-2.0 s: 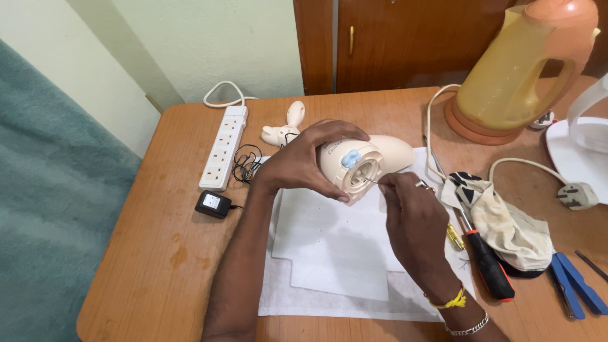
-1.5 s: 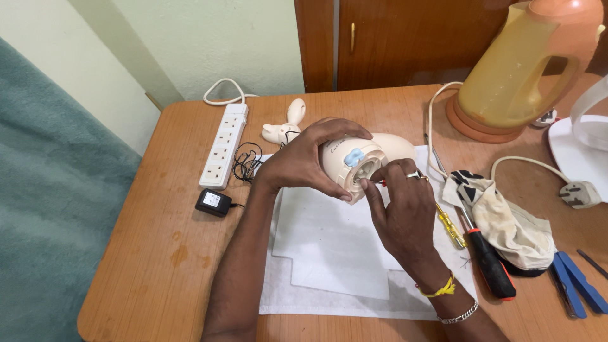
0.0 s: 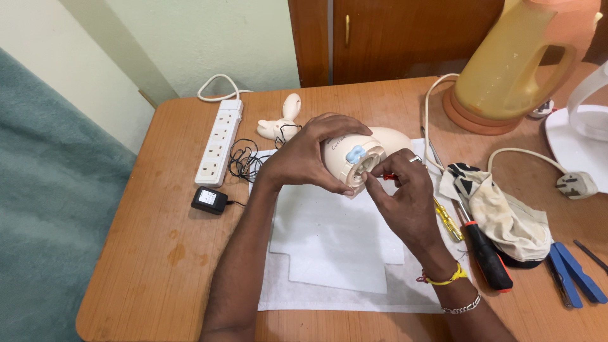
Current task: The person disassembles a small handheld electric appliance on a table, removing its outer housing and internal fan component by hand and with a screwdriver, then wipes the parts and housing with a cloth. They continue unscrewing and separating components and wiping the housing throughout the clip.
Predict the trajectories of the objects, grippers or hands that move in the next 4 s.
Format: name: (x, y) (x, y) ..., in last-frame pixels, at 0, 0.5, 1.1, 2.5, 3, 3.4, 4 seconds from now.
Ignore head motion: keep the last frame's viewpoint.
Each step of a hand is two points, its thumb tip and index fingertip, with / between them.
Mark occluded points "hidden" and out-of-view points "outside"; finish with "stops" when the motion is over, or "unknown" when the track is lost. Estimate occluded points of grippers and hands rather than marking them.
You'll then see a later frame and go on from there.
cream handheld vacuum motor body: (352, 162) (347, 160) (348, 161) (350, 158) (349, 149) (378, 149) (380, 146)
small red screwdriver: (388, 177) (382, 179) (376, 181) hidden (392, 238) stops
left hand: (348, 195)/(367, 138) (341, 197)/(361, 136) (342, 201)/(361, 138) (346, 196)/(362, 132) (360, 190)/(336, 118) (372, 184)/(368, 112) (343, 157)/(356, 139)
right hand: (364, 176)/(375, 176) (380, 219)/(388, 223) (382, 191)/(379, 182) (383, 224)/(385, 220) (367, 223)/(402, 160) (360, 180)/(382, 134) (373, 177)/(381, 144)

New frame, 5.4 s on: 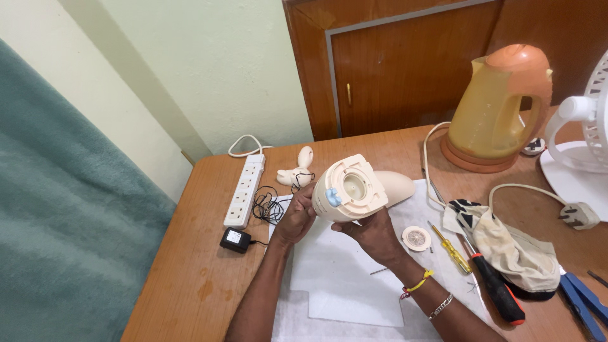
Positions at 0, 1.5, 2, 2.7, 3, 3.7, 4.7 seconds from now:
cream handheld vacuum motor body: (348, 190) (347, 195) (342, 203) (335, 214) stops
cream and black cloth: (509, 252) (509, 252) (509, 252) (494, 239) (529, 214) (491, 220) (409, 226)
white kettle cord with plug: (513, 185) (513, 185) (513, 185) (513, 185) (490, 198) (457, 219) (480, 187)
left hand: (316, 209)/(333, 187) (313, 213)/(333, 194) (351, 244)/(318, 172) (348, 235)/(320, 185) (346, 238)/(318, 188) stops
right hand: (334, 228)/(340, 204) (332, 232)/(339, 206) (329, 230)/(347, 190) (512, 247)/(508, 234) (541, 221)/(533, 216) (508, 214)/(504, 202) (416, 218)/(416, 193)

